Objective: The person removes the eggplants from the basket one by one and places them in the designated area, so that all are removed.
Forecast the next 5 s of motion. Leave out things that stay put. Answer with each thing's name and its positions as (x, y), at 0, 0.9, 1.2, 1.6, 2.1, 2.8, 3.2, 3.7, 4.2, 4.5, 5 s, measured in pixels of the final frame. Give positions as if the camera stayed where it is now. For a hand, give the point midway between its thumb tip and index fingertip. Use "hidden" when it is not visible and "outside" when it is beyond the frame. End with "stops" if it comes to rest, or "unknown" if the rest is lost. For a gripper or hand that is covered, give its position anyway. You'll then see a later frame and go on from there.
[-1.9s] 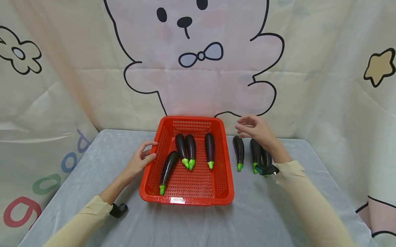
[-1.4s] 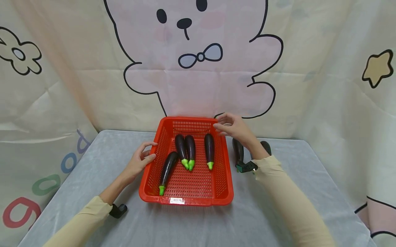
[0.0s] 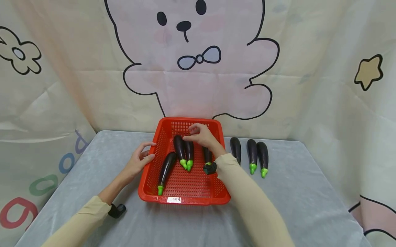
purple eggplant with green stem: (189, 152) (189, 152) (189, 153) (189, 152) (188, 146) (201, 134) (214, 134) (235, 134) (262, 141) (272, 147) (277, 153)
right hand: (189, 134) (186, 139) (186, 140) (187, 139) (186, 132) (198, 120) (213, 118) (236, 118) (264, 125) (275, 132) (280, 139)

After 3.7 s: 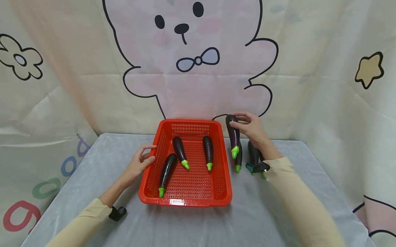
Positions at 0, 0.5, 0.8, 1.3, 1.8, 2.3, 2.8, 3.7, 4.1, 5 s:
purple eggplant with green stem: (234, 135) (261, 141) (272, 147) (277, 153) (278, 160) (278, 162) (275, 161) stops
right hand: (236, 119) (264, 126) (275, 132) (280, 139) (282, 146) (282, 148) (284, 135) (245, 121) (226, 117) (192, 128)

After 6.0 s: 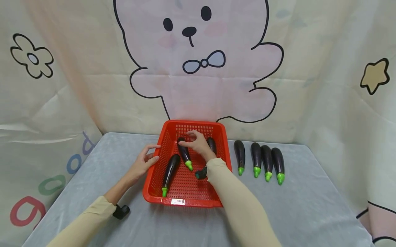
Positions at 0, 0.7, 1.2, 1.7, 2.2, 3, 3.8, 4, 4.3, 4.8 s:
purple eggplant with green stem: (184, 153) (186, 152) (187, 151) (187, 141) (192, 132) (209, 128) (240, 131) (248, 135) (263, 141) (284, 150)
right hand: (186, 139) (183, 143) (184, 142) (186, 131) (192, 120) (212, 116) (244, 120) (253, 123) (268, 129) (291, 140)

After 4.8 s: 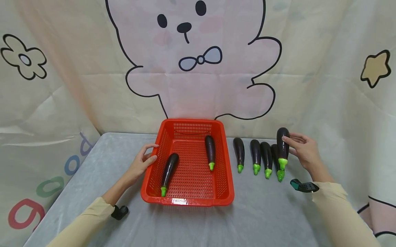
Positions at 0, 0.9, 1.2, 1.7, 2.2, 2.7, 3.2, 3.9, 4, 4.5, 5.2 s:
purple eggplant with green stem: (283, 148) (294, 162) (294, 165) stops
right hand: (290, 136) (299, 152) (299, 154) (301, 152) (296, 135) (260, 123) (219, 118) (184, 132) (182, 135) (176, 144) (172, 157)

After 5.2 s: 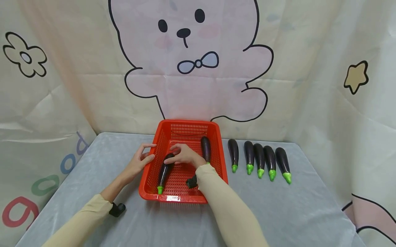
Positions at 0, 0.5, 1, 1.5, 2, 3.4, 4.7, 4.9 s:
long purple eggplant with green stem: (166, 173) (165, 174) (165, 173) (168, 165) (182, 146) (238, 144) (245, 182) (243, 185)
right hand: (170, 156) (169, 161) (169, 158) (172, 150) (187, 130) (245, 128) (248, 166) (246, 168)

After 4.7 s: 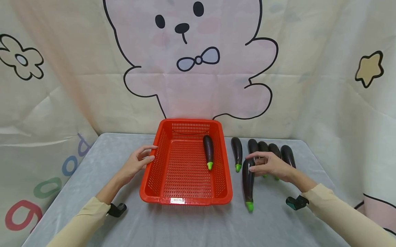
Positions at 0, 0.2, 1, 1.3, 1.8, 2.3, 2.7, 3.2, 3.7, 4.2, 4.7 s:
long purple eggplant with green stem: (248, 183) (246, 186) (238, 191) (237, 194) (240, 197) (242, 198) stops
right hand: (252, 166) (249, 168) (241, 173) (240, 175) (244, 179) (247, 178) (252, 165) (240, 143) (218, 132) (203, 126) (196, 124)

